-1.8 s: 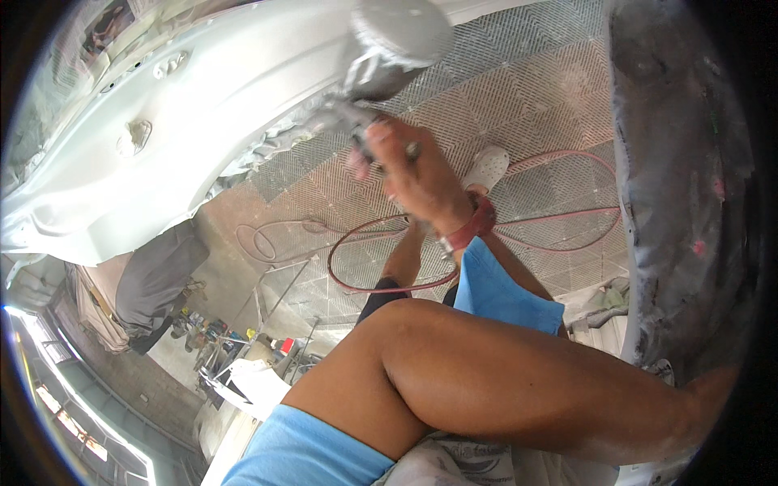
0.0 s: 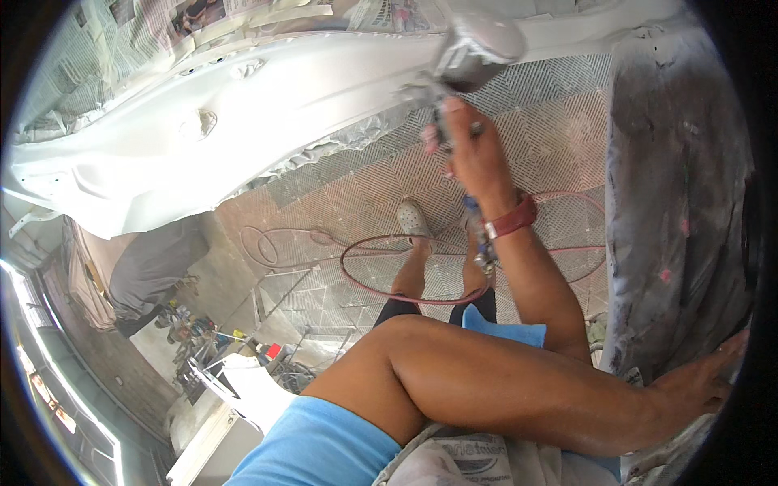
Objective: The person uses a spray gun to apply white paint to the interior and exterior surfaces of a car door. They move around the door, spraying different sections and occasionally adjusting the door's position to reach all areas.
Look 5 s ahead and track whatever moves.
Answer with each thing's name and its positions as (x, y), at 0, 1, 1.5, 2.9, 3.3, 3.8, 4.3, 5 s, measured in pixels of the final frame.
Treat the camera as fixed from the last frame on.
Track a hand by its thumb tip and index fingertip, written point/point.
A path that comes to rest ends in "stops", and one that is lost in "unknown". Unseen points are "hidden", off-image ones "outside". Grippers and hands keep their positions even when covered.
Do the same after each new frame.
metal spray gun with paint cup: (452, 79) (306, 31) (68, 109) (474, 59) (591, 52) (558, 59) (576, 66) (590, 88)
white car door masked with newspaper: hidden (695, 193) (700, 207) (704, 230) (700, 211) (711, 206) (700, 217) (694, 220)
right hand: (445, 99)/(424, 106) (275, 48)/(289, 74) (51, 118)/(97, 161) (463, 77)/(451, 88) (572, 56)/(581, 52) (545, 69)/(547, 66) (560, 76)/(568, 69) (570, 91)/(582, 83)

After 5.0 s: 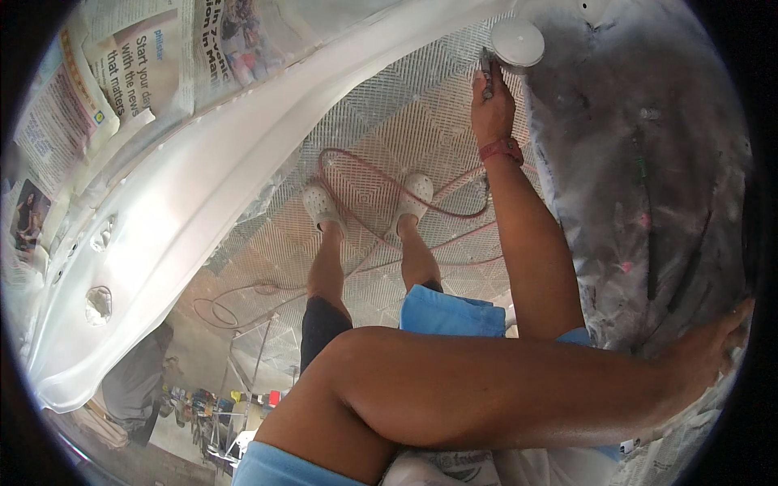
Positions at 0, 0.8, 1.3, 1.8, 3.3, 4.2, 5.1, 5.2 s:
metal spray gun with paint cup: (498, 63) (458, 61) outside (626, 22) outside hidden outside outside
white car door masked with newspaper: (650, 188) (650, 188) (671, 204) (737, 291) (740, 291) (729, 280) (726, 243) (729, 243)
left hand: (686, 367)/(711, 367) (687, 372)/(711, 369) (680, 376)/(704, 370) (663, 422)/(697, 407) outside/(567, 19) unknown
right hand: (475, 75)/(486, 60) (438, 79)/(451, 67) (482, 1)/(511, 2) (551, 14)/(599, 3) unknown

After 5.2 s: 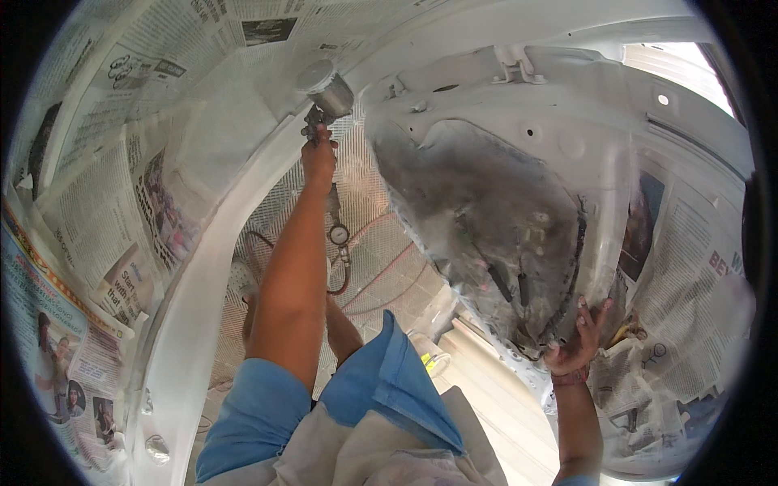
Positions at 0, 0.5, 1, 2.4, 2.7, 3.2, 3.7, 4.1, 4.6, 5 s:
metal spray gun with paint cup: (323, 109) (354, 112) (360, 78) hidden hidden (490, 296) (473, 436) (444, 456) (475, 476) (588, 476)
white car door masked with newspaper: (577, 237) (575, 248) (582, 250) (607, 266) (603, 266) (602, 297) (579, 378) (546, 385) (559, 379) (580, 399)
left hand: (321, 121)/(332, 136) (341, 134)/(362, 157) (352, 102)/(365, 135) unknown
right hand: (550, 342)/(581, 313) (548, 329)/(576, 300) (541, 317)/(569, 291) (532, 310)/(563, 287) (530, 307)/(562, 286) (529, 316)/(562, 283) (438, 465)/(468, 428) (427, 463)/(442, 440) outside/(463, 456) outside/(582, 469)

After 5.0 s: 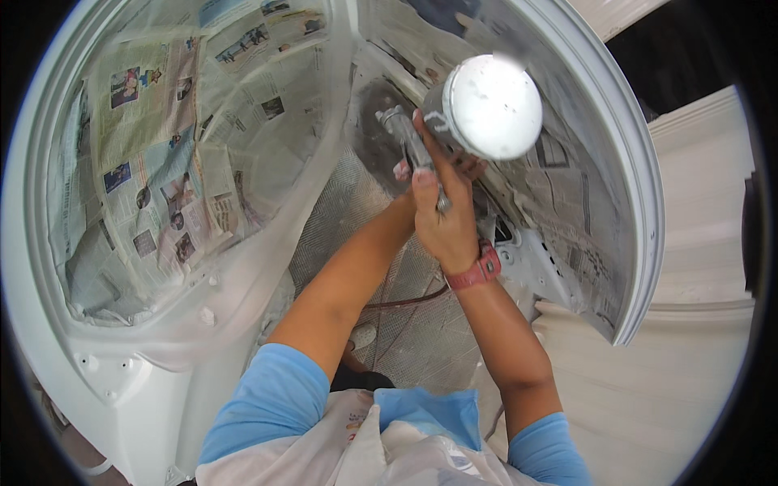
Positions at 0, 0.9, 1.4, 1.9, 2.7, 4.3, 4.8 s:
metal spray gun with paint cup: (438, 136) (410, 69) (426, 75) (425, 62) (519, 109) (691, 290) hidden
white car door masked with newspaper: (523, 182) (496, 123) (508, 134) (496, 121) (476, 102) (459, 128) (542, 152)
right hand: (412, 172)/(418, 133) (385, 90)/(402, 74) (400, 95)/(412, 78) (397, 85)/(413, 65) (489, 142)/(497, 97) (715, 317)/(668, 268) unknown

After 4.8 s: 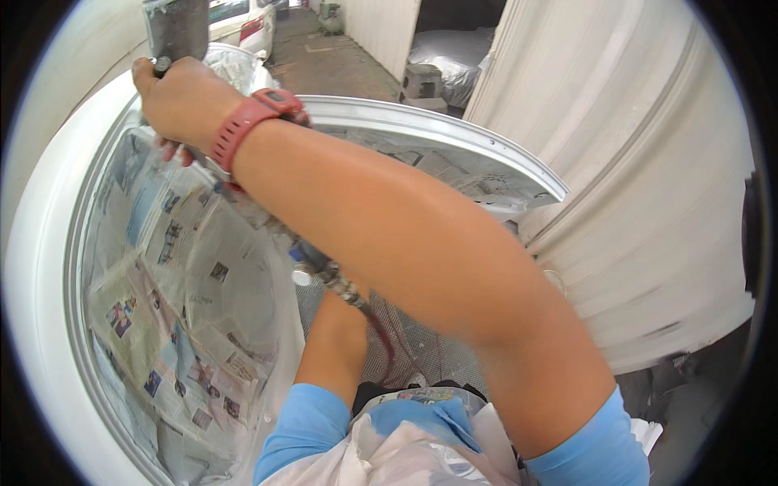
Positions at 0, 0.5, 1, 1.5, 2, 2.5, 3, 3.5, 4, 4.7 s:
metal spray gun with paint cup: (175, 61) (533, 101) (607, 229) (580, 254) (539, 250) (558, 249) (536, 248) (575, 228) (564, 217) (445, 265)
white car door masked with newspaper: (413, 152) (360, 183) (381, 191) (363, 187) (370, 188) (375, 185) (370, 183) (363, 181) (363, 182) (373, 177)
left hand: (376, 234)/(370, 200) (381, 230)/(374, 197) (363, 231)/(356, 195) (351, 224)/(340, 192) (371, 223)/(356, 194) (373, 221)/(359, 194) (346, 216)/(334, 190) (352, 213)/(337, 186) (353, 217)/(338, 188) (349, 199)/(337, 170)
right hand: (137, 66)/(158, 124) (550, 81)/(506, 100) (613, 230)/(590, 235) (574, 263)/(569, 246) (520, 258)/(532, 243) (548, 260)/(546, 247) (540, 247)/(522, 259) (584, 231)/(562, 237) (574, 214)/(551, 218) (449, 278)/(443, 269)

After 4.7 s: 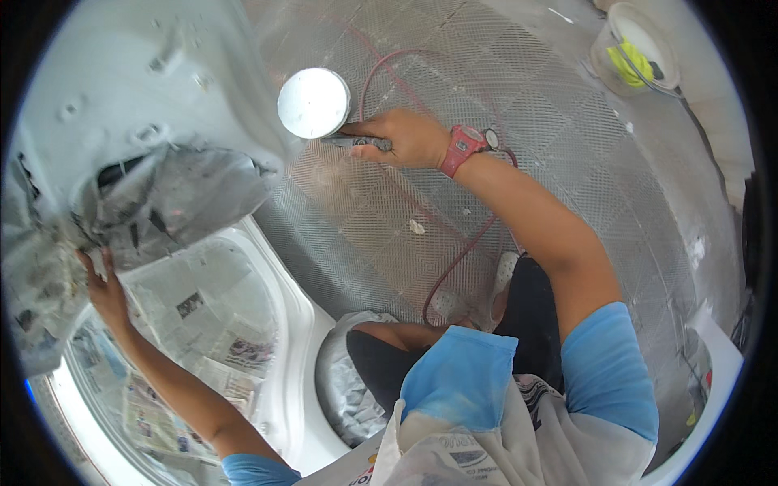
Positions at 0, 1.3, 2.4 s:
metal spray gun with paint cup: (331, 126) (324, 161) (258, 198)
white car door masked with newspaper: (128, 152) (174, 185) (182, 176)
left hand: (104, 252)/(79, 249) (90, 235)/(66, 238) (98, 205)/(70, 208)
right hand: (353, 150)/(345, 131) (339, 185)/(333, 165) (263, 244)/(273, 183)

